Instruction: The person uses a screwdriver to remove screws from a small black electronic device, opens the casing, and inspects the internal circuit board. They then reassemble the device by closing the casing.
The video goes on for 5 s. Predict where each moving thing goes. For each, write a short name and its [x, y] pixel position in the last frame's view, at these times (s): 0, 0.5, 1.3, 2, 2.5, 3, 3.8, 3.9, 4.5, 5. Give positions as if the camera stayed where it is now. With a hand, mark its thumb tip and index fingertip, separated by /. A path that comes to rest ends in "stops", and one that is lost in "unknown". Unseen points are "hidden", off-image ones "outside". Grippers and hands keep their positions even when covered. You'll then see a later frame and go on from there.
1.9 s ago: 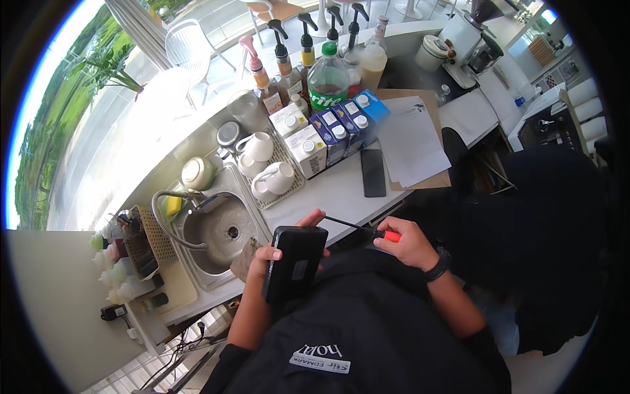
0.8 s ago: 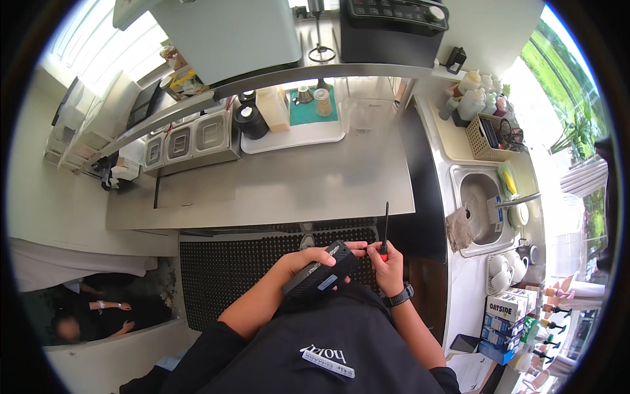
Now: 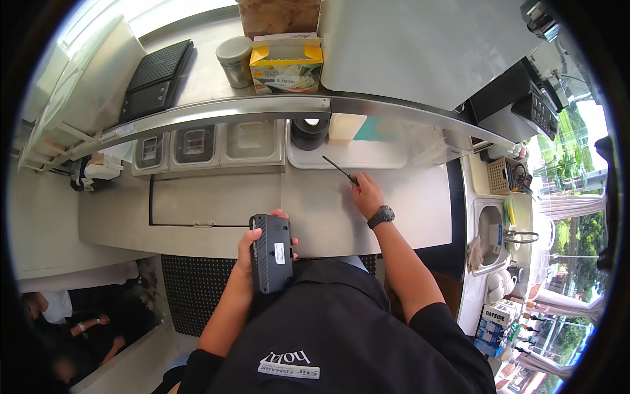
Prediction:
small black electronic device: [272, 253] [278, 230] [323, 229] [322, 228] [324, 228] [327, 228] [330, 232] [329, 233] [326, 231] [324, 228]
red-handled screwdriver: [352, 178] [355, 171] [377, 223] [374, 219] [373, 215] [375, 210] [382, 221] stops
left hand: [256, 229]/[280, 212] [260, 208]/[290, 192] [320, 225]/[328, 200] [315, 223]/[326, 199] [319, 226]/[328, 200] [317, 209]/[334, 198] [332, 197]/[356, 205] [332, 198]/[357, 206] [330, 211]/[351, 206] [328, 204]/[353, 206]
right hand: [353, 184]/[353, 178] [358, 179]/[356, 171] [382, 231]/[384, 227] [379, 226]/[384, 226] [377, 223]/[382, 220] [380, 215]/[386, 214] [384, 223]/[391, 228] [384, 227]/[392, 228] [386, 228]/[388, 240] [387, 227]/[392, 234]

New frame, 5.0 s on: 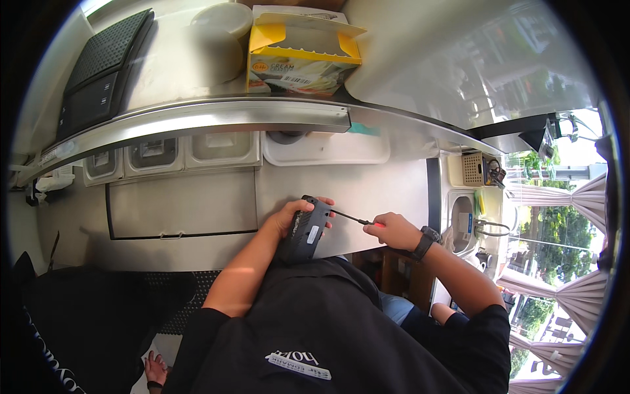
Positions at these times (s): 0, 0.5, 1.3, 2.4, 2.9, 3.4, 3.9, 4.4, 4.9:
right hand: [371, 227]/[375, 232] [373, 228]/[381, 221] stops

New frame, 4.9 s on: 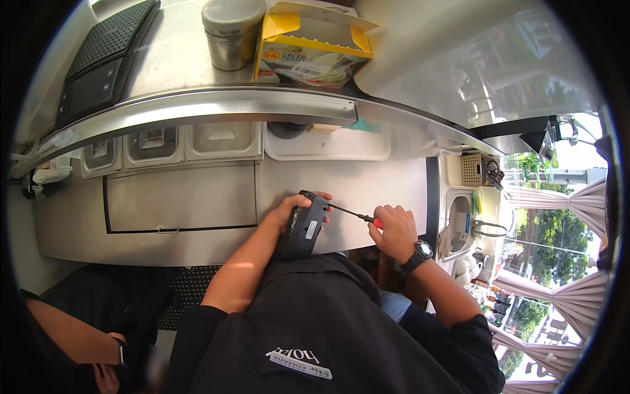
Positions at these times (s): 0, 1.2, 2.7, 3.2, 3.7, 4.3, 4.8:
small black electronic device: [303, 226] [305, 225] [305, 225] [304, 224] [300, 222] [313, 186] [303, 185]
red-handled screwdriver: [367, 218] [368, 219] [368, 218] [370, 218] [381, 211] [357, 182] [360, 186]
left hand: [309, 202]/[331, 198] [310, 203]/[332, 198] [309, 202]/[332, 198] [307, 201]/[332, 197] [297, 196]/[324, 184] [312, 157]/[330, 150] [297, 151]/[323, 151]
right hand: [371, 223]/[380, 217] [374, 225]/[377, 218] [374, 223]/[372, 213] [377, 224]/[377, 219] [383, 218]/[386, 210] [356, 190]/[360, 187] [360, 195]/[362, 192]

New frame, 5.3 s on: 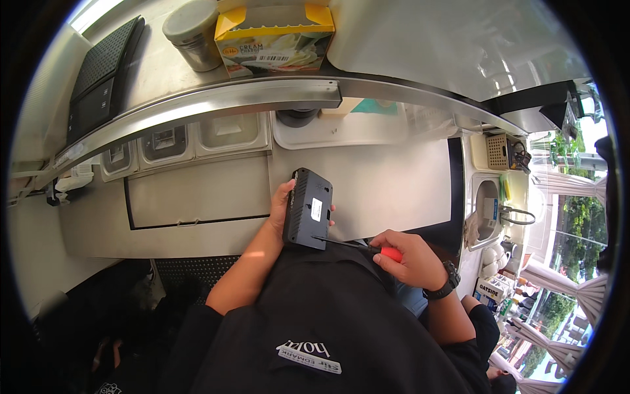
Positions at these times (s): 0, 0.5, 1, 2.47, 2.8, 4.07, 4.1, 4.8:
small black electronic device: [308, 209] [311, 208] [311, 201] [291, 226] [274, 223] [279, 230] [279, 232] [279, 216]
red-handled screwdriver: [371, 249] [352, 259] [356, 246] [345, 258] [333, 276] [330, 267] [331, 267] [334, 254]
left hand: [292, 178]/[326, 183] [297, 202]/[327, 203] [317, 202]/[312, 178] [289, 217]/[300, 200] [276, 230]/[277, 190] [276, 220]/[290, 226] [277, 220]/[292, 227] [282, 206]/[292, 209]
right hand: [379, 257]/[376, 242] [360, 270]/[359, 256] [364, 254]/[366, 255] [354, 269]/[350, 256] [342, 276]/[346, 288] [337, 278]/[346, 272] [338, 277]/[346, 271] [342, 266]/[350, 261]

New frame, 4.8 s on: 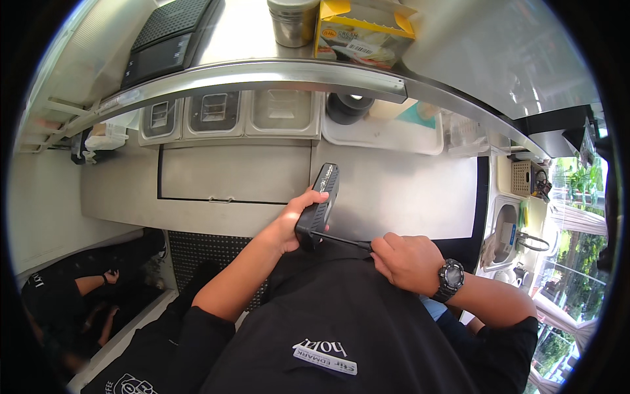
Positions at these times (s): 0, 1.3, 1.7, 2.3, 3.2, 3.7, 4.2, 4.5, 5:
small black electronic device: [318, 205] [315, 200] [312, 196] [316, 206] [321, 206] [322, 206] [327, 207] [330, 206] [335, 208]
red-handled screwdriver: [368, 246] [367, 246] [367, 247] [367, 252] [377, 256] [379, 254] [381, 256] [384, 262] [384, 266]
left hand: [323, 194]/[330, 201] [317, 196]/[325, 196] [314, 193]/[321, 187] [317, 196]/[325, 194] [325, 204]/[325, 186] [328, 202]/[326, 186] [333, 205]/[331, 186] [336, 207]/[335, 184] [336, 209]/[341, 186]
right hand: [375, 259]/[383, 255] [375, 258]/[381, 254] [374, 258]/[379, 245] [382, 264]/[381, 250] [389, 269]/[398, 262] [389, 262]/[395, 257] [389, 265]/[394, 256] [406, 256]/[404, 276] [398, 282]/[403, 270]

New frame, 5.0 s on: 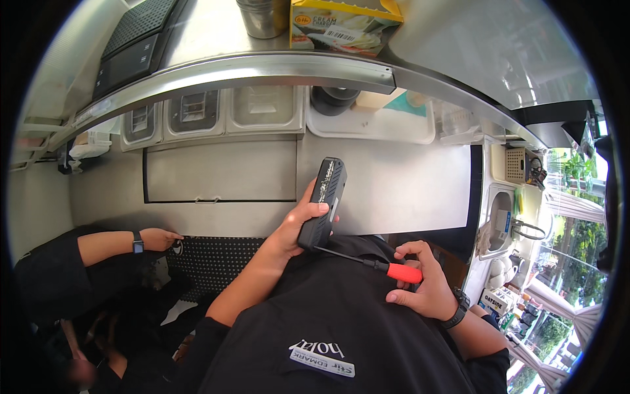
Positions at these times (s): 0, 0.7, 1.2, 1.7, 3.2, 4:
small black electronic device: [323, 204] [321, 199] [325, 186] [338, 178] [345, 179] [338, 178]
red-handled screwdriver: [376, 264] [375, 260] [379, 243] [386, 231] [390, 244] [390, 236]
left hand: [324, 206]/[329, 181] [321, 201]/[326, 176] [333, 188]/[329, 160] [348, 177]/[340, 153] [332, 172]/[360, 177] [341, 172]/[346, 167]
right hand: [391, 280]/[396, 267] [390, 271]/[393, 255] [389, 254]/[390, 234] [395, 240]/[395, 230] [401, 259]/[405, 245] [396, 248]/[403, 236]

